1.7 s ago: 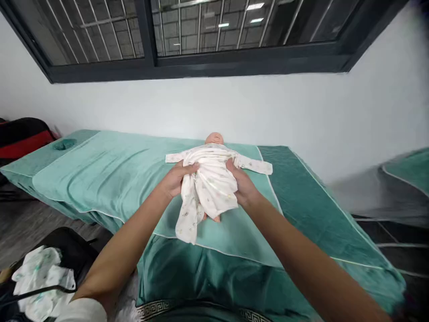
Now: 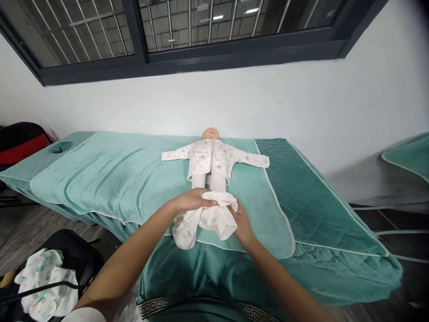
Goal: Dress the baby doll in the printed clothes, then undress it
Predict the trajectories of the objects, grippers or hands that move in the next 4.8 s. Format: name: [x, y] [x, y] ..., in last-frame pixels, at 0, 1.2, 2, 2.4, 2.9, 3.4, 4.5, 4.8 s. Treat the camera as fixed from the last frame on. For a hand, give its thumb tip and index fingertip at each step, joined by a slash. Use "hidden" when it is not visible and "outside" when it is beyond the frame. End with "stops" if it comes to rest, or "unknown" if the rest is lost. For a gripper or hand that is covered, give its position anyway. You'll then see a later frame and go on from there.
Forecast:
white printed baby pants: [206, 219] [204, 191] [195, 193] [197, 193] [195, 193] [197, 189] [207, 199] [212, 207]
left hand: [219, 204]/[219, 202] [209, 179]/[208, 177] [204, 174]/[203, 175] [202, 175]/[200, 181] [197, 167]/[197, 176] [199, 171]/[198, 174] [204, 187]/[207, 189] [203, 204]/[205, 207]
right hand: [222, 203]/[220, 199] [226, 184]/[226, 175] [206, 186]/[203, 181] [204, 176]/[204, 177] [199, 185]/[197, 183] [199, 193]/[198, 191] [204, 184]/[201, 181] [206, 191]/[202, 191]

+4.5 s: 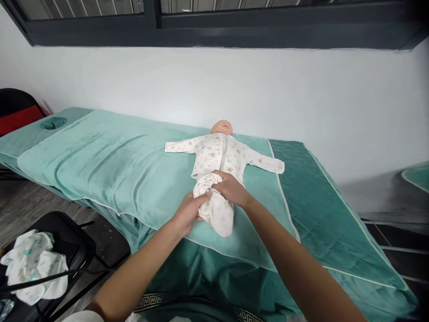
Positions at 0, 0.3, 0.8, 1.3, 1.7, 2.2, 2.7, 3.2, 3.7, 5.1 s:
white printed baby pants: [214, 204] [219, 215] [213, 224] [207, 207] [203, 199] [207, 194] [203, 194] [208, 193] [213, 194] [213, 194]
white printed baby shirt: [229, 156] [229, 156] [229, 156] [229, 156] [229, 156] [229, 156] [229, 156] [229, 156] [229, 156] [257, 163]
left hand: [213, 192]/[215, 192] [211, 212]/[211, 214] [196, 216]/[198, 216] [197, 196]/[195, 199] [195, 181]/[195, 183] [198, 176]/[197, 175] [196, 200]/[192, 208] [195, 186]/[193, 191] [194, 167]/[195, 167] [169, 158]/[167, 160]
right hand: [212, 185]/[208, 182] [212, 193]/[208, 192] [214, 200]/[212, 203] unknown

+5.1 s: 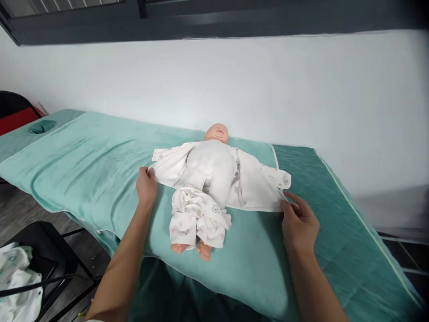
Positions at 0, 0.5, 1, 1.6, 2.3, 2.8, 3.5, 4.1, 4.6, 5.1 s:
white printed baby pants: [198, 217] [198, 217] [199, 217] [194, 222] [200, 222] [204, 212] [203, 203] stops
white printed baby shirt: [251, 182] [245, 179] [250, 170] stops
baby doll: [212, 161] [212, 161] [212, 161] [212, 161] [212, 161] [212, 161] [212, 161] [212, 161] [212, 161] [213, 151]
left hand: [152, 170]/[151, 171] [165, 179]/[168, 175] [181, 188]/[179, 194] [177, 207]/[178, 209] [183, 208]/[181, 207] [182, 187]/[177, 189] [183, 174]/[184, 169] [189, 177]/[185, 174] [189, 185]/[191, 174] [188, 184]/[183, 177]
right hand: [281, 199]/[283, 192] [252, 212]/[248, 205] [229, 202]/[227, 203] [213, 219]/[214, 220] [221, 208]/[227, 211] [224, 185]/[232, 192] [232, 175]/[238, 183] [225, 188]/[228, 184] [224, 185]/[219, 184] [222, 196]/[216, 186]

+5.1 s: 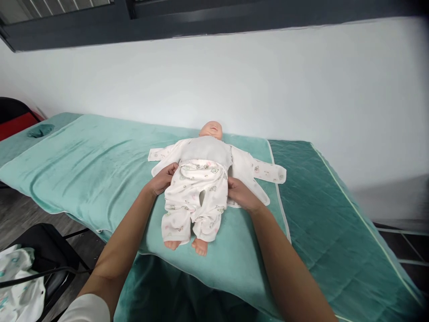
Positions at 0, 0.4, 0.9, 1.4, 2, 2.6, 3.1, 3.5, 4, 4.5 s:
left hand: [182, 181]/[177, 175] [182, 182]/[182, 174] [180, 176]/[176, 175] [179, 172]/[176, 173] [179, 166]/[175, 169] [188, 172]/[187, 171] [184, 167]/[183, 164] [189, 165]/[184, 163] [190, 164]/[185, 165] [185, 164]/[183, 161]
right hand: [216, 192]/[210, 183] [216, 192]/[212, 187] [222, 185]/[217, 181] [229, 173]/[229, 179] [238, 167]/[237, 172] [224, 173]/[227, 173] [219, 169]/[222, 167] [215, 165]/[218, 158] [215, 165]/[221, 160] [219, 167]/[226, 166]

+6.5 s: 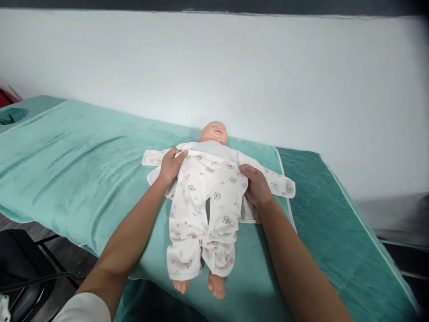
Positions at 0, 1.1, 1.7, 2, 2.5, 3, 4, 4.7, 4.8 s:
white printed baby pants: [204, 211] [207, 214] [208, 215] [215, 217] [212, 219] [212, 217] [211, 216] stops
left hand: [188, 152]/[177, 161] [190, 162]/[180, 170] [192, 161]/[189, 165] [191, 168]/[193, 166] [189, 178]/[189, 171] [191, 172]/[194, 169] [199, 174]/[203, 166] [200, 172]/[203, 164] [199, 170]/[202, 166]
right hand: [239, 167]/[246, 178] [234, 177]/[233, 174] [232, 173]/[230, 170] [235, 173]/[232, 166] [230, 177]/[232, 173] [231, 174]/[227, 170] [229, 181]/[226, 169] [228, 182]/[226, 171] [226, 179]/[225, 168]

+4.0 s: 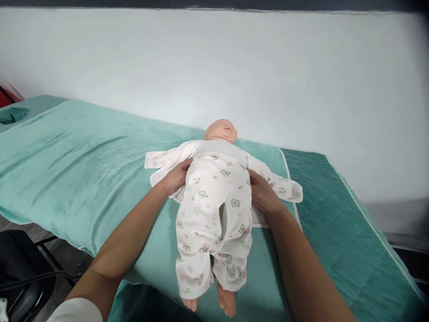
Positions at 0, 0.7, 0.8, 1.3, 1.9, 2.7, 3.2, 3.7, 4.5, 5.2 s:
white printed baby pants: [214, 220] [213, 216] [213, 217] [211, 214] [212, 217] [208, 217] [210, 216] [208, 215] [205, 219] [209, 210]
left hand: [202, 176]/[206, 168] [203, 175]/[206, 166] [202, 172]/[205, 167] [199, 162]/[207, 164] [198, 159]/[205, 166] [198, 160]/[202, 165] [195, 158]/[198, 161] [195, 163]/[198, 162] [213, 164]/[211, 160] [208, 143]/[202, 144]
right hand: [233, 184]/[230, 171] [232, 185]/[230, 173] [230, 182]/[229, 170] [230, 174]/[225, 167] [234, 173]/[226, 172] [226, 176]/[223, 168] [228, 170]/[227, 174] [234, 169]/[233, 173] [226, 169]/[230, 167] [223, 147]/[230, 155]

